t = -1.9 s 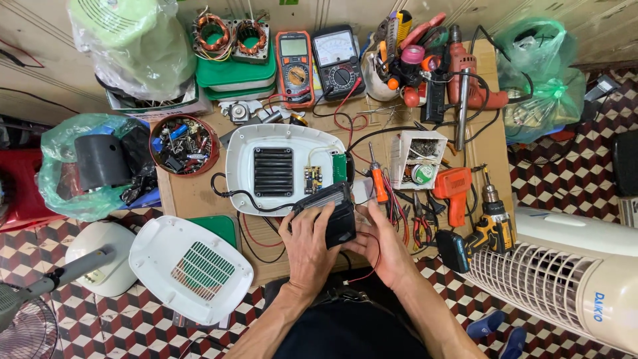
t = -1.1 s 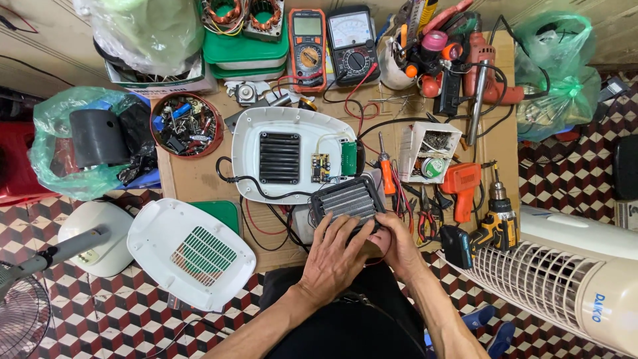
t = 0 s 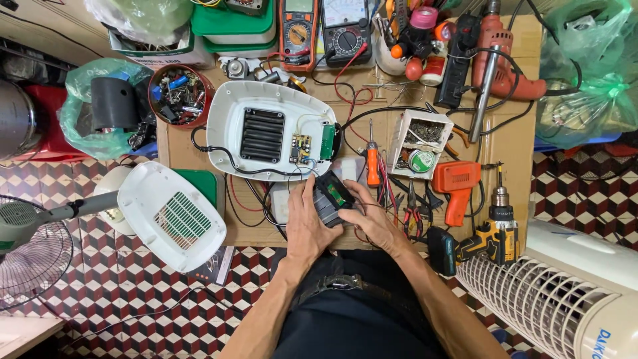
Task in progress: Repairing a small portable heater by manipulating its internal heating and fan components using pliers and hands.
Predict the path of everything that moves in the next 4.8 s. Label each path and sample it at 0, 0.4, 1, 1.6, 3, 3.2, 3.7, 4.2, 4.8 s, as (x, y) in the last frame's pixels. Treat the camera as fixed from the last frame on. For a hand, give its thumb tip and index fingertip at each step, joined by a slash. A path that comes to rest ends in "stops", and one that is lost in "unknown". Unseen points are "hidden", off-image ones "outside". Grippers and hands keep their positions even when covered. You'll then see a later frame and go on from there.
left hand: (338, 224)/(310, 176) (344, 220)/(319, 168) (345, 220)/(322, 168) (343, 221)/(322, 170) (346, 217)/(322, 167) (346, 217)/(323, 168) (349, 216)/(324, 166) stops
right hand: (342, 213)/(343, 183) (349, 191)/(345, 185) (350, 195)/(346, 188) (351, 197)/(346, 184) (361, 183)/(353, 178) (362, 183)/(354, 178) (361, 181)/(355, 175) (361, 188)/(357, 175) (358, 191)/(353, 180)

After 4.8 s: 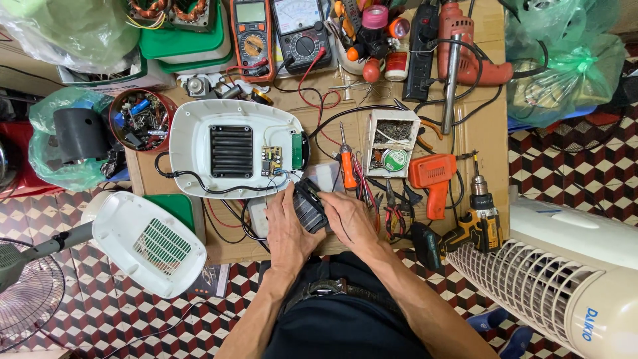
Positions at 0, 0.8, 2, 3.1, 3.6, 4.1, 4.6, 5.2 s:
black heating element and fan assembly: (310, 205) (310, 205) (296, 210) stops
right hand: (326, 203)/(321, 193) (325, 203)/(322, 192) (335, 194)/(329, 188) (337, 186)/(337, 177) (344, 181)/(339, 178) (341, 182)/(335, 177) stops

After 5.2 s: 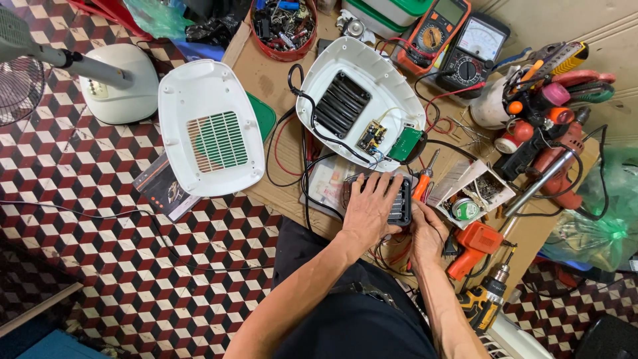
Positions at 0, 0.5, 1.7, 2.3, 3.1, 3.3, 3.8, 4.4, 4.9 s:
left hand: (397, 233)/(398, 174) (395, 231)/(400, 172) (385, 228)/(379, 173) (372, 219)/(373, 168) (379, 228)/(382, 176) (379, 228)/(381, 176) (378, 231)/(380, 180) (363, 206)/(356, 196) (357, 202)/(357, 194)
right hand: (415, 206)/(412, 200) (412, 213)/(410, 203) (451, 202)/(447, 207) (425, 207)/(424, 198) (421, 209)/(418, 201) (414, 210)/(412, 202) (408, 205)/(402, 199) (411, 201)/(400, 198) (406, 201)/(395, 201)

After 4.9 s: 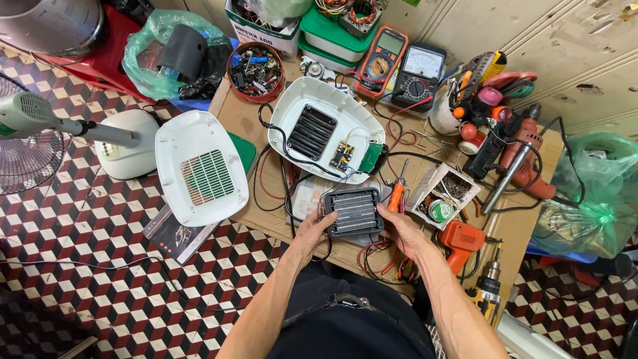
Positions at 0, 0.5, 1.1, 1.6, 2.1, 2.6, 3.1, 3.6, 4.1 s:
black heating element and fan assembly: (354, 212) (354, 213) (342, 210) (327, 185) (333, 173) (347, 165) (343, 160) (340, 139) (332, 130)
left hand: (334, 215)/(336, 209) (333, 215)/(336, 211) (313, 212)/(324, 207) (295, 175)/(310, 178) (298, 153)/(318, 165) (318, 197)/(315, 143) (331, 200)/(361, 148) (337, 166)/(336, 112) (330, 159)/(322, 100)
right hand: (381, 208)/(373, 212) (381, 211)/(373, 212) (375, 206)/(364, 200) (361, 189)/(348, 185) (364, 179)/(353, 179) (379, 163)/(369, 169) (374, 150)/(366, 170) (382, 130)/(356, 153) (359, 174)/(376, 139)

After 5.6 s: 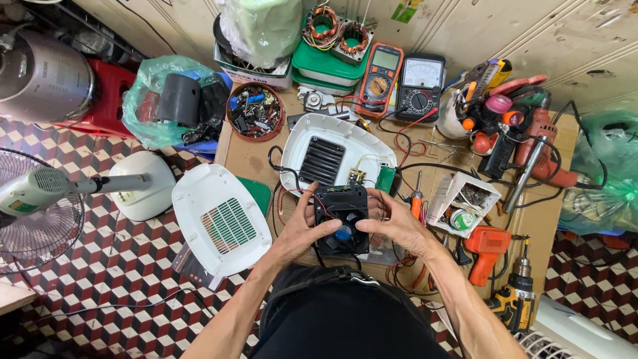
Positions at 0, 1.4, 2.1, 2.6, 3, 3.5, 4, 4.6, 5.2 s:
black heating element and fan assembly: (341, 217) (341, 238) (346, 242) (345, 245) (347, 245) (348, 246) (354, 259) (366, 252) (371, 246)
left hand: (337, 224)/(315, 184) (343, 260)/(319, 215) (350, 257)/(326, 225) (352, 260)/(326, 236) (352, 266)/(316, 240) (354, 265)/(327, 241) (368, 304)/(338, 270) (336, 298)/(338, 279) (365, 276)/(401, 234)
right hand: (361, 228)/(364, 192) (358, 258)/(363, 215) (359, 270)/(360, 221) (363, 269)/(357, 234) (366, 268)/(360, 240) (370, 268)/(363, 243) (390, 266)/(375, 257) (412, 273)/(401, 252) (389, 261)/(384, 255)

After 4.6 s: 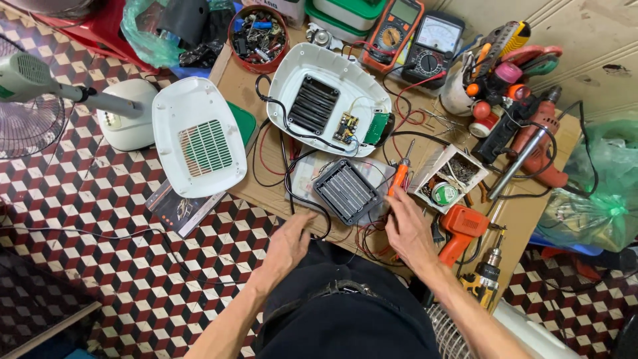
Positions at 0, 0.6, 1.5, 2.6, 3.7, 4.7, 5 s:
left hand: (307, 232)/(313, 212) (341, 218)/(388, 182) (341, 211)/(366, 156) (339, 212)/(360, 157) (339, 209)/(360, 159) (339, 214)/(360, 163) (335, 212)/(354, 157)
right hand: (390, 221)/(383, 197) (372, 217)/(368, 212) (358, 196)/(361, 189) (349, 192)/(353, 195) (363, 195)/(365, 187) (367, 193)/(366, 187) (368, 191)/(378, 184)

